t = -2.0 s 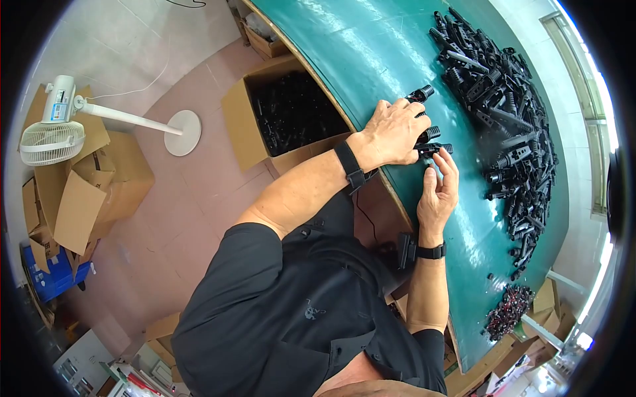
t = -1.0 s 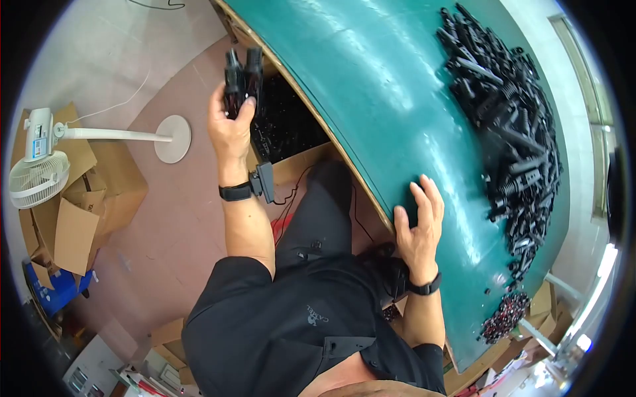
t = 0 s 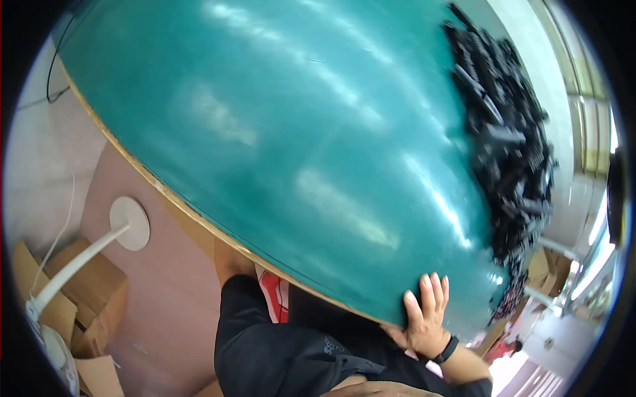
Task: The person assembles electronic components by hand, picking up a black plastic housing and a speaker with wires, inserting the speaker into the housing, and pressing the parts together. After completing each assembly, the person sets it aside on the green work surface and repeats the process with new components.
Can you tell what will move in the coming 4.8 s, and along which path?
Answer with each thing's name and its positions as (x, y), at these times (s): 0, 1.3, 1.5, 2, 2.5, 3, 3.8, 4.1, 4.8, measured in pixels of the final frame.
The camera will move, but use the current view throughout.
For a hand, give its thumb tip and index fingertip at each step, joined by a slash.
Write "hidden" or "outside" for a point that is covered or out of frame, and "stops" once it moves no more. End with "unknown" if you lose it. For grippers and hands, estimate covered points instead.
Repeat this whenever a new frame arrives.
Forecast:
black ribbed plastic housing: hidden (517, 283) (517, 283) (516, 286) (487, 333) (480, 333) (486, 329) (481, 325) (477, 332)
small round speaker with wires: hidden hidden hidden (497, 308) (497, 308) (497, 308) (491, 322) (488, 329) (500, 347)
left hand: (279, 198)/(270, 182) (359, 364)/(366, 354) (422, 356)/(434, 344) (458, 332)/(464, 322) (484, 328)/(489, 307) (469, 334)/(483, 322) (480, 332)/(485, 315) (472, 328)/(483, 313) (467, 331)/(481, 321)
right hand: (385, 325)/(409, 290) (491, 317)/(499, 309) (502, 297)/(510, 290) (512, 291)/(513, 288) (476, 339)/(485, 334) (490, 326)/(497, 319) (494, 322)/(490, 318) (491, 328)/(491, 323) (499, 349)/(505, 341)

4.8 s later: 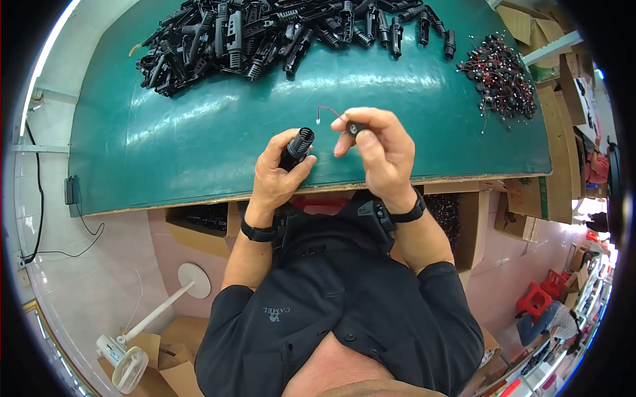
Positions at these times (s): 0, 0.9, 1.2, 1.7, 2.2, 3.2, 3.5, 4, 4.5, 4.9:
black ribbed plastic housing: (296, 149) (291, 162) (293, 162) (294, 162) (316, 156) (332, 160) (328, 160) (325, 161) (325, 163) (322, 157)
small round speaker with wires: (355, 128) (334, 175) (327, 189) (328, 186) hidden hidden hidden hidden hidden hidden
left hand: (314, 159)/(300, 132) (312, 168)/(297, 144) (312, 168)/(299, 145) (312, 167)/(298, 144) (323, 167)/(312, 139) (324, 170)/(324, 144) (326, 173)/(324, 146) (325, 174)/(325, 146) (323, 179)/(325, 150) (324, 173)/(321, 143)

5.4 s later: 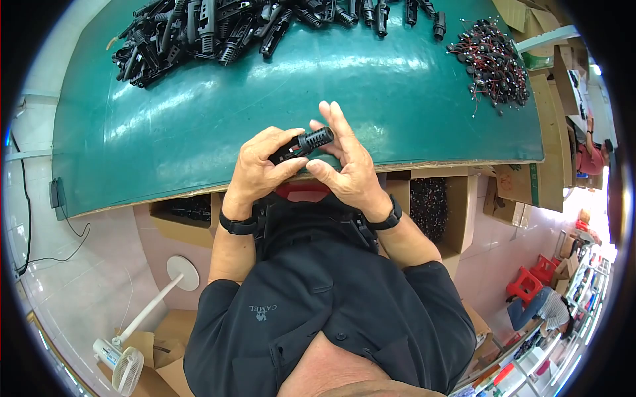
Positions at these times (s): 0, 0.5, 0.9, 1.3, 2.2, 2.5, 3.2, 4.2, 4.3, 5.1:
black ribbed plastic housing: (301, 145) (300, 150) (299, 146) (298, 145) (294, 141) (293, 144) (292, 141) (286, 143) (288, 141) (251, 131)
left hand: (304, 163)/(302, 130) (305, 166)/(304, 136) (303, 164)/(302, 136) (302, 162)/(300, 134) (297, 158)/(294, 133) (297, 158)/(295, 135) (290, 156)/(289, 136) (286, 154)/(287, 137) (284, 151)/(285, 134) (254, 146)/(250, 117)
right hand: (311, 161)/(331, 105) (293, 174)/(318, 97) (300, 169)/(335, 86) (288, 181)/(329, 96) (286, 171)/(321, 101) (286, 174)/(321, 109) (288, 168)/(326, 99) (282, 177)/(310, 106) (283, 179)/(310, 109) (297, 154)/(309, 108)

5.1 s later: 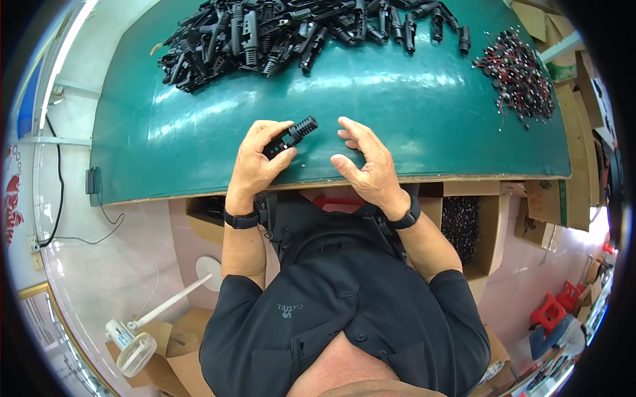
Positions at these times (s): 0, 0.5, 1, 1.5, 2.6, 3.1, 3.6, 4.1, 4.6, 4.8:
black ribbed plastic housing: (290, 137) (237, 132) (227, 129) (207, 129) (220, 125) stops
black ribbed plastic housing: hidden hidden hidden hidden (328, 125) (309, 141) (309, 142) (314, 152) (309, 154) (304, 153)
small round speaker with wires: hidden hidden hidden hidden hidden hidden (478, 101) (434, 104) (385, 120) (367, 167)
left hand: (293, 151)/(290, 124) (242, 144)/(234, 122) (227, 142)/(215, 123) (211, 146)/(196, 132) (301, 147)/(297, 128) (309, 139)/(304, 112) (309, 159)/(316, 124) (300, 157)/(303, 136) (321, 165)/(310, 140) (313, 170)/(311, 141)
right hand: (332, 160)/(343, 118) (328, 159)/(330, 128) (324, 161)/(322, 131) (288, 102)/(279, 73) (345, 171)/(329, 155) (490, 99)/(497, 92) (475, 102)/(479, 95) (431, 112)/(423, 98) (386, 129)/(382, 106) (366, 168)/(366, 151)

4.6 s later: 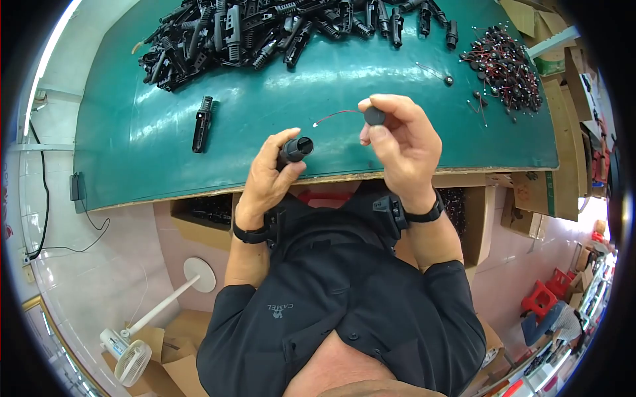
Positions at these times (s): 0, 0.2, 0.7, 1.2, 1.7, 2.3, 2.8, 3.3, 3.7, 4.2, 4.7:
black ribbed plastic housing: (294, 151) (289, 151) (290, 162) (297, 164) (306, 162) (310, 158) (313, 157) (314, 158) (317, 159) (314, 152) (313, 154)
small round speaker with wires: (375, 116) (358, 166) (348, 164) (339, 163) (333, 162) (340, 151) (346, 147) (344, 148) hidden hidden hidden
left hand: (307, 162)/(295, 136) (300, 169)/(296, 138) (297, 179)/(294, 147) (304, 180)/(298, 149) (314, 179)/(303, 149) (317, 175)/(304, 148) (320, 174)/(309, 148) (318, 174)/(309, 149) (320, 175)/(311, 148) (319, 166)/(309, 143) (318, 167)/(309, 145)
right hand: (375, 125)/(372, 102) (357, 167)/(357, 149) (334, 196)/(328, 193) (332, 192)/(327, 189) (334, 171)/(332, 152) (341, 161)/(341, 143) (345, 156)/(341, 141) (341, 160)/(342, 139) (342, 157)/(343, 142) (326, 172)/(344, 128) (325, 174)/(343, 129)

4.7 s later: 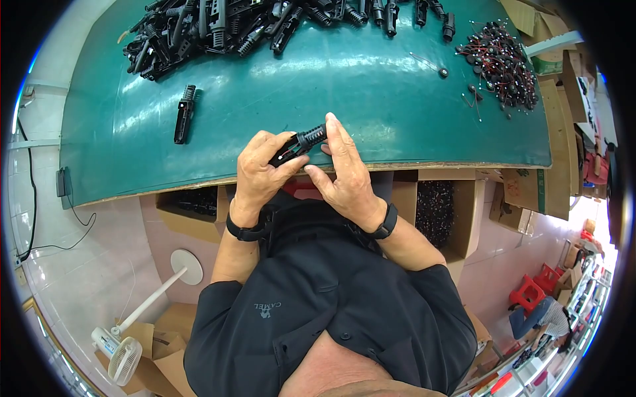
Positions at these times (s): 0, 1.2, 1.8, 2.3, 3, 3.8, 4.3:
black ribbed plastic housing: (298, 145) (228, 132) (240, 120) (200, 117) (176, 114) stops
black ribbed plastic housing: (286, 31) (286, 31) (286, 31) (286, 31) (288, 23) (282, 125) (286, 128)
small round speaker with wires: (443, 72) (443, 72) (443, 72) (443, 72) (443, 72) (446, 72) (390, 89)
left hand: (304, 159)/(294, 135) (226, 146)/(219, 126) (224, 120)/(226, 116) (199, 126)/(185, 116) (195, 132)/(167, 111) (285, 120)/(283, 96) (282, 137)/(286, 108)
right hand: (310, 166)/(331, 119) (317, 168)/(326, 124) (318, 168)/(318, 138) (317, 172)/(315, 146) (276, 61)/(272, 49) (441, 66)/(447, 62) (388, 87)/(383, 81)

